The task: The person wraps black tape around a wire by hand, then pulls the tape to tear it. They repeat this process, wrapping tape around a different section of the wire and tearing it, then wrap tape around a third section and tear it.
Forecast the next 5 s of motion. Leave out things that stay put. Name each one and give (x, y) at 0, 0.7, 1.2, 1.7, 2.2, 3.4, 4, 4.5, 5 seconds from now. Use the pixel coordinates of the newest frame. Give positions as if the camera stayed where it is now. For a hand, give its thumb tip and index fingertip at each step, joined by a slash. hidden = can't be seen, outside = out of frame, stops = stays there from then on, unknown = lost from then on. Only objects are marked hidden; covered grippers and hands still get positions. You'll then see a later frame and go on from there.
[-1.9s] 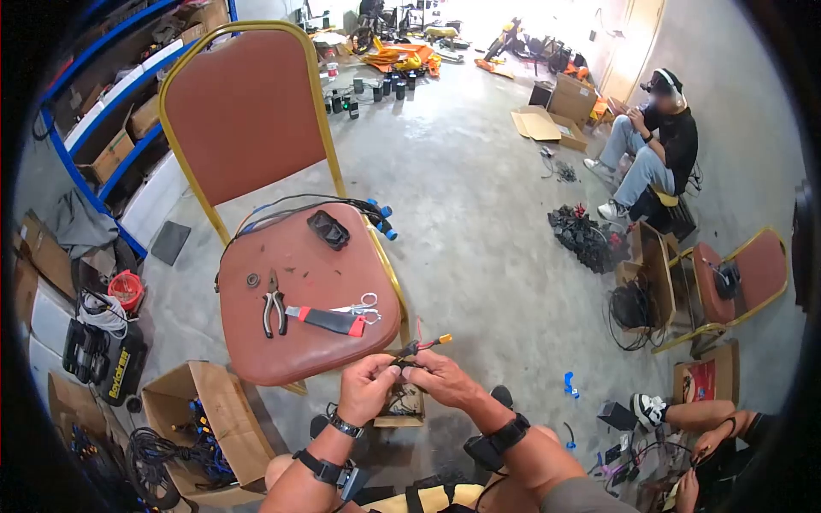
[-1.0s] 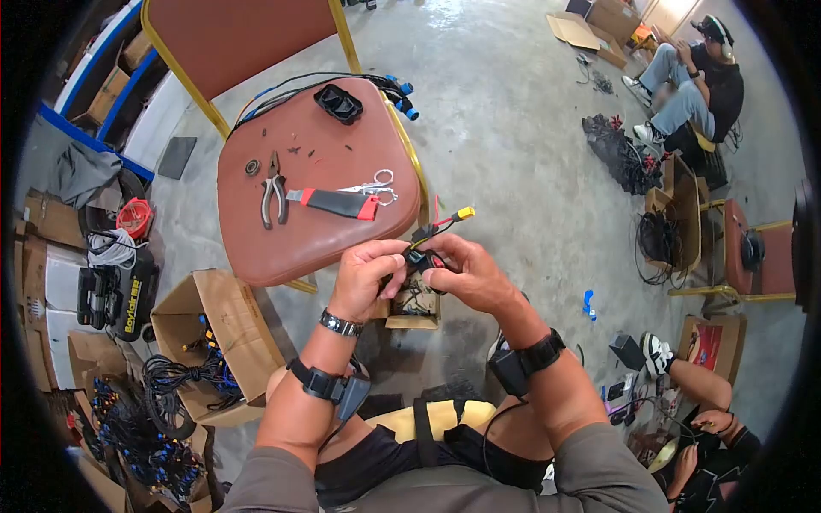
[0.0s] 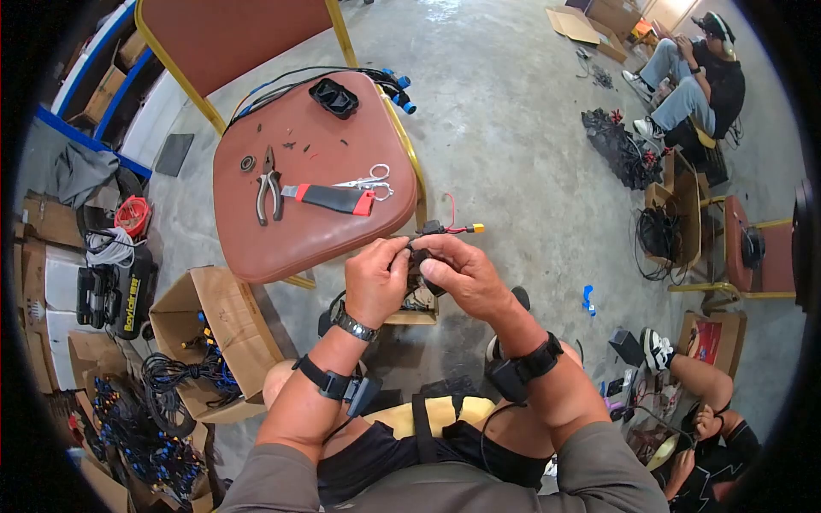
black wire harness with yellow connector: (428, 230) (454, 288) (459, 290) (465, 294) (442, 269) (429, 247) (420, 229) (423, 234) (426, 241)
roll of black tape: (432, 277) (438, 255) (441, 268) (439, 266) (426, 288) hidden hidden (442, 278) (442, 283)
left hand: (404, 252)/(405, 241) (427, 290)/(426, 287) (430, 297)/(427, 289) (441, 301)/(446, 290) (421, 279)/(421, 268) (411, 267)/(415, 254) (399, 252)/(404, 238) (406, 252)/(406, 235) (415, 256)/(415, 247)
right hand: (422, 271)/(417, 243) (436, 275)/(456, 273) (437, 245)/(444, 271) (441, 229)/(452, 279) (476, 206)/(469, 226) (427, 266)/(422, 273) (431, 251)/(421, 253) (437, 256)/(420, 261) (439, 250)/(426, 253)

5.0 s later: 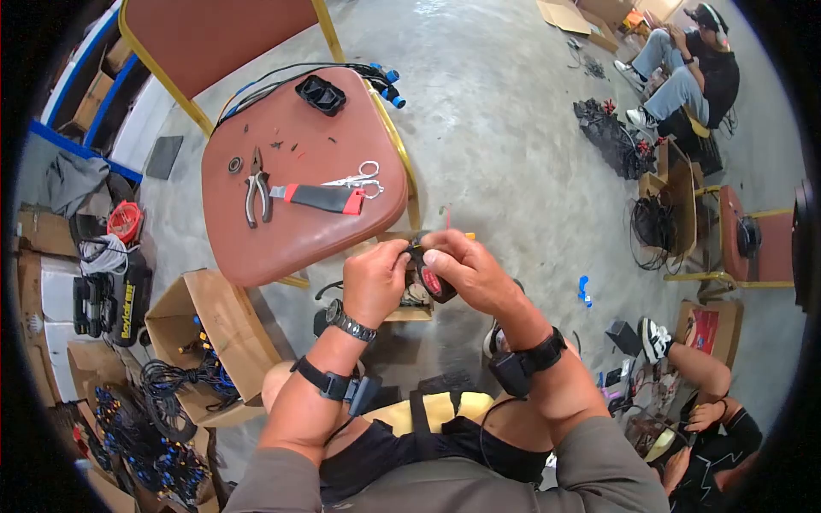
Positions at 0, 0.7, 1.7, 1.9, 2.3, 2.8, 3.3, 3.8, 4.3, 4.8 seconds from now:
black wire harness with yellow connector: (418, 239) (456, 290) (465, 300) (464, 298) (427, 264) (407, 243) (417, 250) (410, 234) (413, 237) (419, 237)
roll of black tape: (435, 281) (449, 263) (440, 268) (439, 271) (417, 289) (411, 269) (432, 289) (429, 280) stops
left hand: (407, 254)/(407, 245) (433, 291)/(431, 286) (445, 308)/(449, 294) (442, 305)/(446, 292) (411, 274)/(410, 265) (400, 255)/(396, 252) (409, 266)/(409, 263) (396, 251)/(396, 235) stops
right hand: (431, 248)/(418, 250) (438, 257)/(447, 262) (432, 227)/(441, 269) (431, 229)/(444, 277) (460, 203)/(453, 223) (441, 266)/(434, 254) (420, 278)/(413, 272) (418, 254)/(412, 261) (420, 253)/(416, 271) (421, 254)/(411, 265)

